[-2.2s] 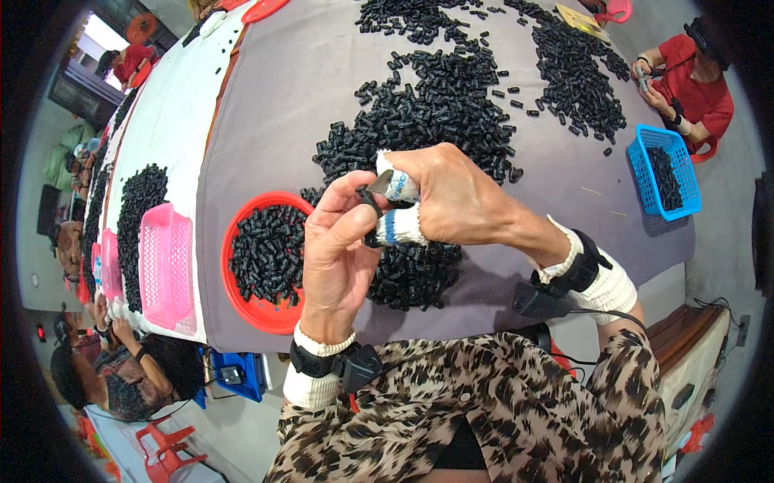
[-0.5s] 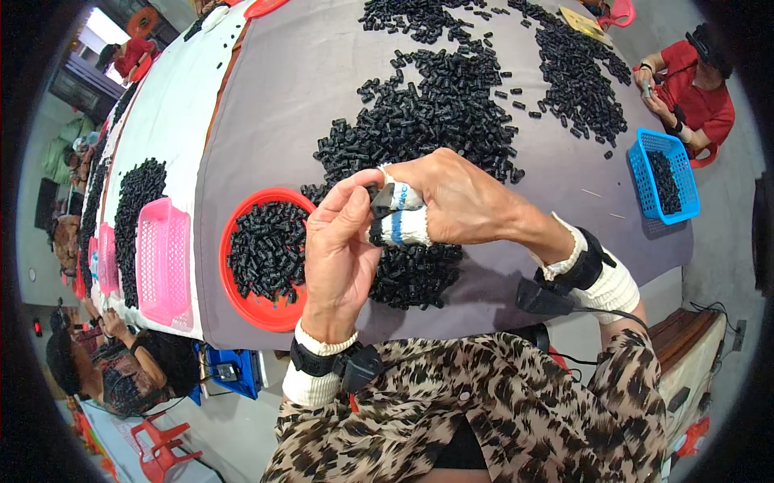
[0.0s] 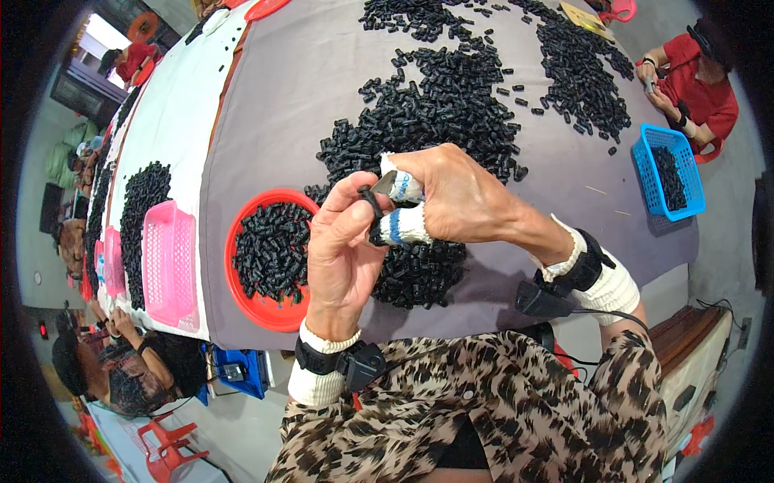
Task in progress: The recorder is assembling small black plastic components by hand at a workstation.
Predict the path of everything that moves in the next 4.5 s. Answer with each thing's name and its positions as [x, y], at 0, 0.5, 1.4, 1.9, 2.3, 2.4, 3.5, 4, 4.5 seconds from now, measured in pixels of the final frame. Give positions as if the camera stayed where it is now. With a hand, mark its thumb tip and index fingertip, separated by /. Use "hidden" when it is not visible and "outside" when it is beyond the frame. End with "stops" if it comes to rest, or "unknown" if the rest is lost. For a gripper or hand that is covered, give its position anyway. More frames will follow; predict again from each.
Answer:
small metal trimming blade: [385, 184] [390, 171] [450, 151] [408, 172] [391, 167] [395, 165] [398, 167] [388, 174] [379, 180]
small black plastic component: hidden hidden hidden [355, 185] [351, 199] [352, 197] [364, 189] [362, 196] [371, 203]
left hand: [352, 196]/[366, 173] [353, 192]/[367, 172] [407, 227]/[402, 214] [333, 185]/[342, 176] [322, 195]/[336, 181] [321, 191]/[337, 176] [344, 188]/[359, 160] [337, 184]/[356, 163] [343, 187]/[361, 169]
right hand: [385, 228]/[399, 200] [387, 211]/[404, 188] [443, 181]/[452, 181] [401, 208]/[413, 194] [372, 210]/[380, 190] [371, 210]/[380, 188] [377, 206]/[390, 179] [374, 217]/[390, 191] [379, 226]/[396, 194]

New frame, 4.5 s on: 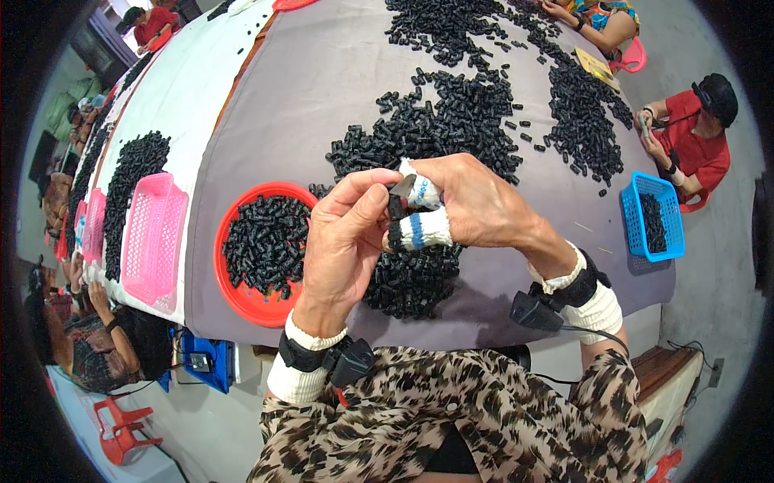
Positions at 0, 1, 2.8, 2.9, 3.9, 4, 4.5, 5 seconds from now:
small metal trimming blade: [403, 186] [400, 197] [402, 196] [401, 198] [402, 204] [401, 207] [406, 192] [413, 186]
left hand: [371, 186]/[389, 173] [378, 188]/[392, 180] [380, 191]/[395, 181] [381, 191]/[395, 182] [382, 196]/[395, 186] stops

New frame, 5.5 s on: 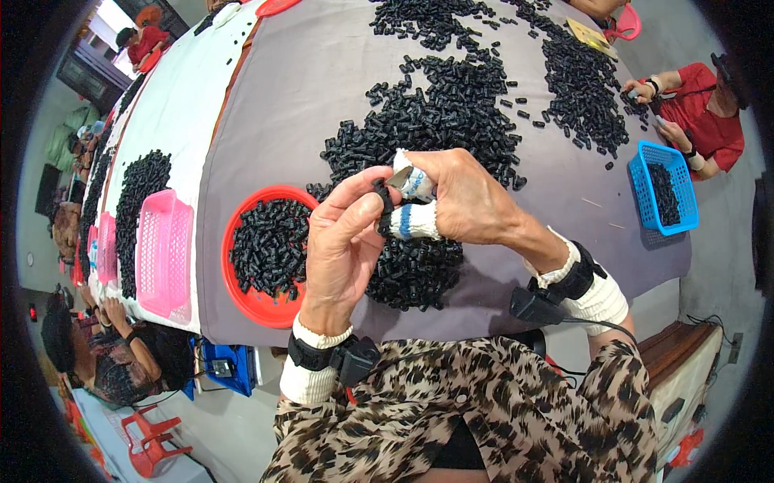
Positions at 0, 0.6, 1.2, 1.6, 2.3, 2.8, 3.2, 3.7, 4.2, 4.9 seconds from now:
small metal trimming blade: [399, 178] [397, 175] [397, 178] [415, 169] [410, 172] [395, 175] [385, 179] [386, 193] [383, 181] [385, 187]
left hand: [370, 199]/[381, 167] [362, 199]/[374, 167] [363, 200]/[374, 166] [355, 187]/[365, 164] [356, 181]/[369, 161] [356, 187]/[372, 164] [361, 187]/[377, 165] [361, 184]/[376, 169] [357, 187]/[377, 169] [357, 190]/[378, 169]
right hand: [389, 222]/[406, 196] [384, 220]/[400, 194] [385, 220]/[407, 192] [388, 219]/[408, 186] [389, 203]/[402, 182] [383, 223]/[401, 193] [388, 225]/[388, 193] [390, 228]/[385, 198] [387, 230]/[398, 199] [393, 227]/[398, 198]

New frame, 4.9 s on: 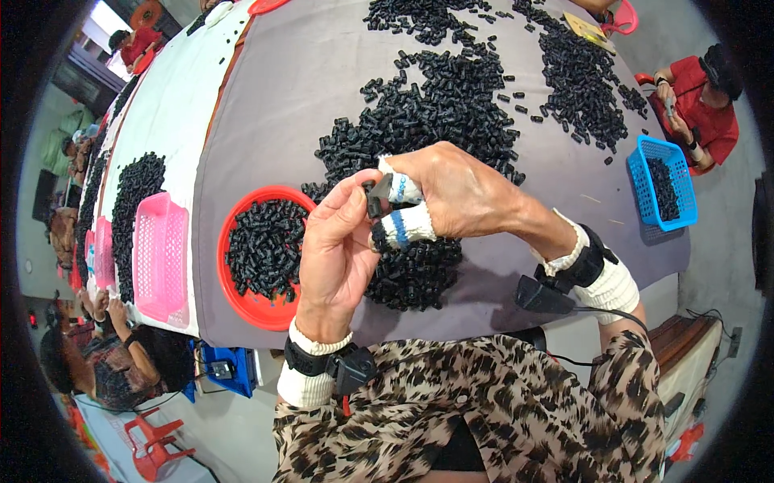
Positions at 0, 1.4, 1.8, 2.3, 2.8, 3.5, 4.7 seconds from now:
small metal trimming blade: [381, 187] [382, 193] [380, 183] [438, 168] [428, 186] [366, 166] [365, 165]
left hand: [353, 190]/[374, 168] [358, 204]/[376, 173] [270, 215]/[273, 196] [400, 255]/[397, 241] [402, 251]/[407, 238] [316, 191]/[329, 175] [330, 192]/[335, 157]
right hand: [390, 229]/[395, 198] [392, 232]/[408, 200] [384, 212]/[384, 196] [444, 190]/[451, 188] [440, 206]/[445, 203] [360, 205]/[362, 183] [354, 202]/[375, 178]

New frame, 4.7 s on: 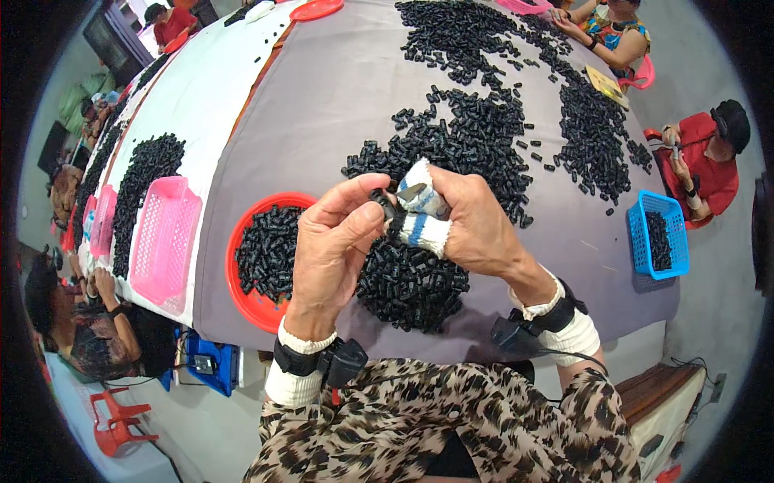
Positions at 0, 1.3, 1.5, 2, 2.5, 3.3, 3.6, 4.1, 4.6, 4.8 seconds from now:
small metal trimming blade: [410, 192] [406, 201] [406, 205] [407, 214] [413, 206] [414, 212] [412, 217] [413, 218] [422, 206] [421, 207]
small black plastic component: [385, 205] [404, 220] [402, 223] [406, 227] [406, 226] [411, 229] [412, 234] [413, 235] [409, 224] [409, 222]
left hand: [378, 211]/[384, 180] [385, 209]/[400, 185] [386, 210]/[401, 188] [391, 212]/[403, 194] [389, 214]/[405, 193] [396, 217]/[409, 198] [399, 220]/[411, 201] [402, 221]/[412, 203] [392, 215]/[407, 194] [404, 223]/[411, 199]
right hand: [396, 223]/[415, 205] [404, 242]/[425, 214] [405, 244]/[424, 216] [413, 242]/[419, 221] [412, 251]/[422, 222] [412, 248]/[430, 225] [418, 247]/[423, 225] [420, 248]/[425, 230] [412, 249]/[426, 224] [412, 250]/[426, 224]

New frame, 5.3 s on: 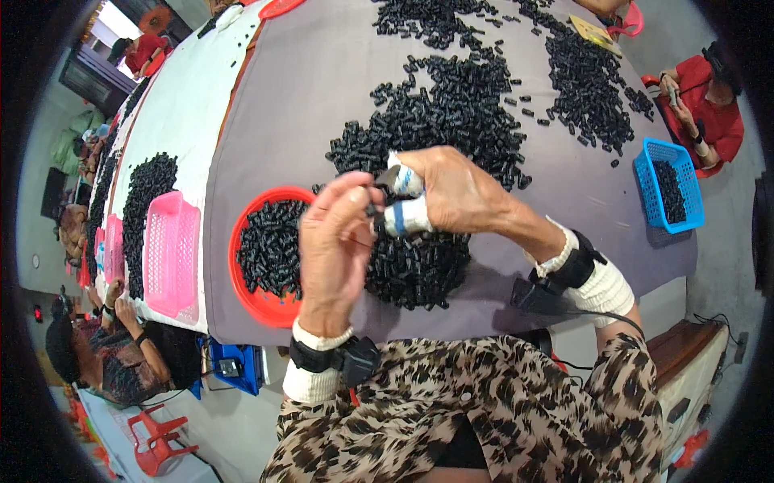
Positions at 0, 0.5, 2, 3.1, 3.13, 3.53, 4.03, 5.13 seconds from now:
small metal trimming blade: [387, 176] [429, 151] [397, 158] [374, 174] [375, 174] [378, 181] [387, 191] [388, 182]
small black plastic component: hidden hidden [362, 185] [372, 194] [372, 194] [376, 199] [382, 198] [389, 203]
left hand: [348, 194]/[355, 178] [393, 231]/[389, 222] [342, 180]/[354, 160] [350, 181]/[366, 155] [350, 182]/[366, 156] [358, 187]/[370, 165] [365, 186]/[376, 163] [368, 190]/[380, 165]
right hand: [382, 220]/[402, 196] [431, 170]/[445, 167] [383, 198]/[399, 175] [371, 220]/[391, 185] [371, 220]/[390, 186] [377, 220]/[401, 190] [390, 216]/[403, 195] [386, 225]/[408, 196]

